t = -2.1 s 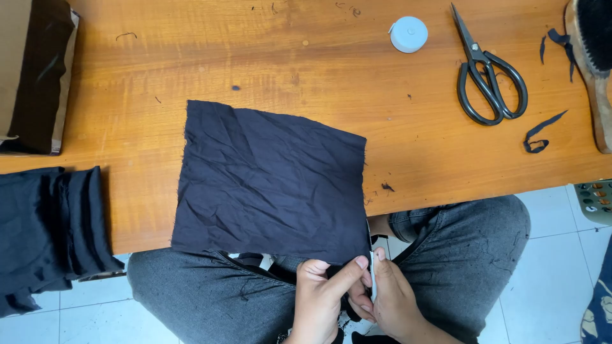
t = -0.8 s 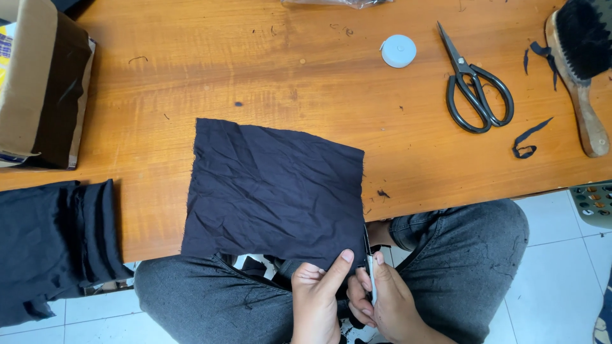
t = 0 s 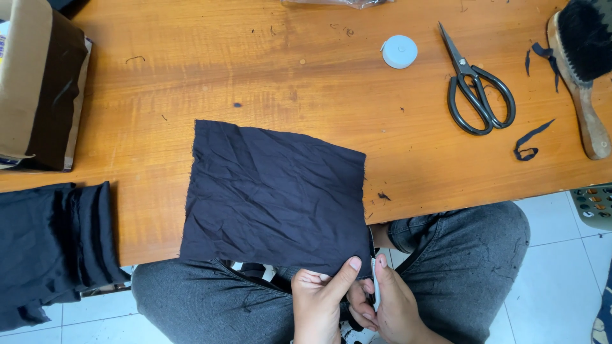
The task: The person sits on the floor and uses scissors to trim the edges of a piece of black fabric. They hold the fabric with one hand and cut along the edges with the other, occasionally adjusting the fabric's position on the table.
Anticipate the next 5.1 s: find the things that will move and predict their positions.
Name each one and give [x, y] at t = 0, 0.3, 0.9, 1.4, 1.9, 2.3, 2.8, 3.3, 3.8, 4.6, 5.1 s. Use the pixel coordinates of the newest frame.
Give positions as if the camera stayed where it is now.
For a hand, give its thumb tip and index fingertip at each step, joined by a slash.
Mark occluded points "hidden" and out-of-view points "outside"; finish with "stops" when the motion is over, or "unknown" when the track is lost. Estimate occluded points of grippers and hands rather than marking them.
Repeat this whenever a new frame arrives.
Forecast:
black fabric piece: [275, 198] [276, 198] [279, 201] [280, 201] [281, 200] [281, 202] [282, 202] [282, 203] [284, 204] [252, 198] [307, 235]
small white-handled thread snips: [374, 267] [373, 266] [377, 269] [376, 270] [377, 268] [378, 268] [379, 269] [378, 269] [381, 268] [393, 249] [405, 241]
left hand: [360, 258]/[363, 291] [359, 259]/[363, 293] [363, 261]/[365, 300] [364, 261]/[373, 285] [364, 260]/[376, 284] [366, 262]/[379, 288] [365, 262]/[377, 288] [368, 264]/[376, 291] [367, 267]/[375, 295] [352, 169]/[355, 146] [324, 176]/[324, 173]
right hand: [378, 255]/[371, 312] [376, 254]/[372, 313] [382, 258]/[374, 310] [381, 260]/[372, 302] [382, 258]/[376, 305] [385, 258]/[372, 300] [384, 257]/[371, 299] [385, 259]/[372, 300] [388, 258]/[376, 301] [358, 247]/[377, 265] [376, 241]/[395, 257]

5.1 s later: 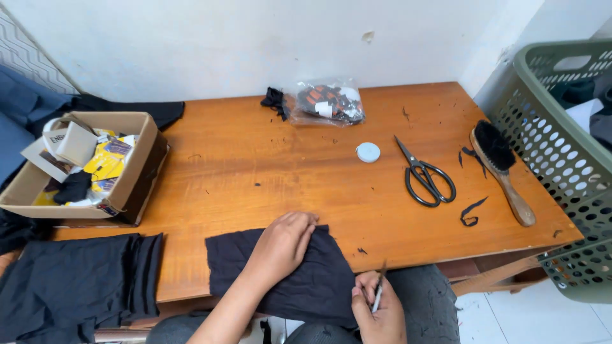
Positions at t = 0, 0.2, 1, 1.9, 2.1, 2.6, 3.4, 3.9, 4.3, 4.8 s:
black fabric piece: [301, 277] [287, 250] [280, 169] [280, 180] [279, 181] [281, 182] [287, 182] [290, 184] [290, 183] [288, 179]
small white-handled thread snips: [380, 288] [353, 230] [335, 118] [326, 132] [325, 132] [319, 133] [318, 134] [318, 137] [317, 135] [312, 135]
left hand: [313, 228]/[313, 227] [279, 189]/[278, 186] [257, 123]/[257, 114] [252, 127]/[264, 132] [280, 138]/[263, 134] [282, 144]/[266, 131] [292, 153]/[274, 142] [295, 156]/[276, 145] [296, 157]/[276, 145] [289, 144]/[272, 131]
right hand: [357, 289]/[373, 301] [343, 239]/[348, 245] [317, 128]/[334, 129] [307, 149]/[327, 143] [306, 150]/[326, 144] [308, 139]/[322, 145] [303, 149]/[322, 143] [301, 150]/[322, 145] [302, 146]/[321, 143] [315, 129]/[308, 146]

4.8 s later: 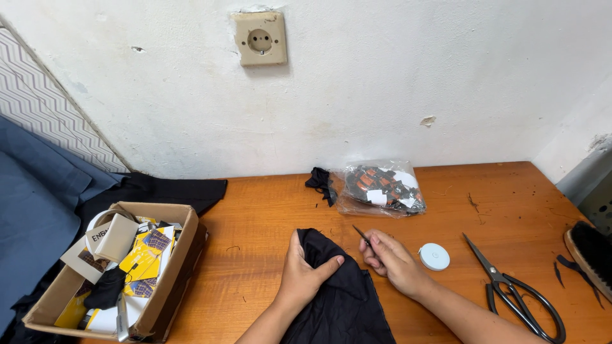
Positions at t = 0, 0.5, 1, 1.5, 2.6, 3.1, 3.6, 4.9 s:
small white-handled thread snips: [368, 241] [357, 252] [354, 254] [352, 254] [354, 254] [354, 254] [372, 237] [383, 238]
left hand: [342, 256]/[321, 236] [337, 252]/[315, 240] [342, 254]/[319, 244] [344, 256]/[321, 247] [344, 256]/[321, 247] [347, 259]/[325, 249] [347, 260]/[326, 248] [315, 237]/[320, 252]
right hand: [371, 236]/[362, 253] [362, 249]/[364, 267] [357, 256]/[363, 269] [358, 254]/[367, 270] [358, 253]/[371, 270] [358, 253]/[370, 270] [379, 245]/[367, 257] [367, 254]/[382, 252]

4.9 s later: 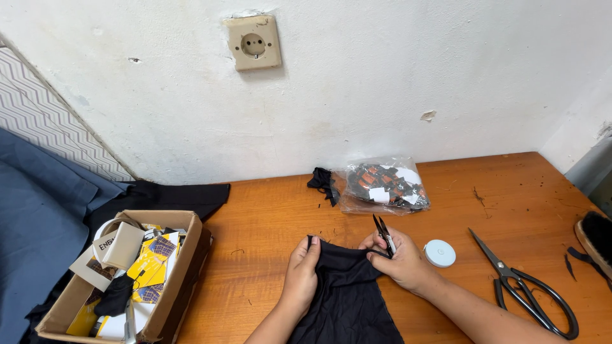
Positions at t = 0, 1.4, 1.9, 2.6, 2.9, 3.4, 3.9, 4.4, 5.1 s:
black fabric piece: [346, 300] [349, 311] [350, 309] [350, 311] stops
small white-handled thread snips: [385, 236] [383, 244] [380, 245] [364, 256] [357, 259] [356, 265] [356, 266] [360, 264] [375, 260]
left hand: [316, 238]/[322, 252] [350, 261]/[325, 254] [347, 259]/[322, 254] [355, 270]/[326, 260] [356, 270]/[327, 263] [357, 274]/[328, 264] stops
right hand: [369, 253]/[385, 250] [366, 260]/[384, 255] [362, 259]/[382, 258] [366, 248]/[381, 268] [363, 256]/[377, 272] [360, 256]/[379, 278] [360, 256]/[380, 277] [362, 251]/[381, 276] [354, 273]/[358, 276]

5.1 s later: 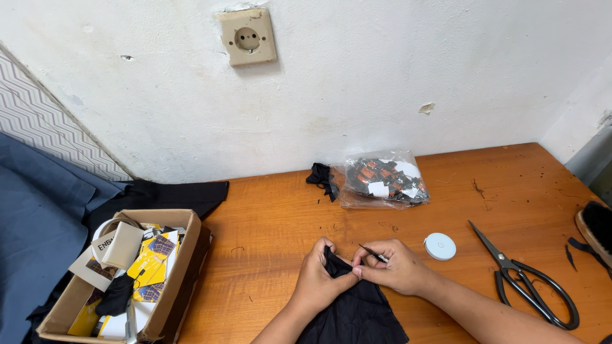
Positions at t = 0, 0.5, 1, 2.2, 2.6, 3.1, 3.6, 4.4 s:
small white-handled thread snips: [375, 254] [376, 248] [379, 241] [355, 254] stops
left hand: [361, 271]/[333, 260] [361, 270]/[331, 258] [357, 268]/[330, 255] [348, 258]/[319, 248] [348, 257]/[319, 250] [349, 257]/[320, 250] [350, 258]/[320, 251] [353, 260]/[324, 254]
right hand: [354, 268]/[358, 271] [355, 262]/[354, 262] [363, 244]/[357, 255] [361, 251]/[381, 271] stops

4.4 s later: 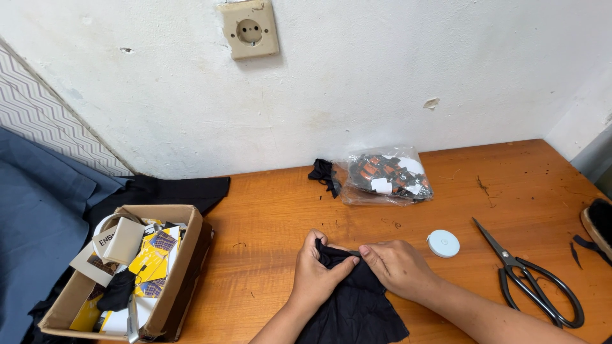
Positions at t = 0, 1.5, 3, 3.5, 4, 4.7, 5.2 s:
left hand: [356, 257]/[327, 250] [363, 265]/[333, 254] [366, 269]/[336, 257] [367, 268]/[336, 257] [367, 269]/[338, 257] [373, 275]/[342, 260] [373, 276]/[343, 259]

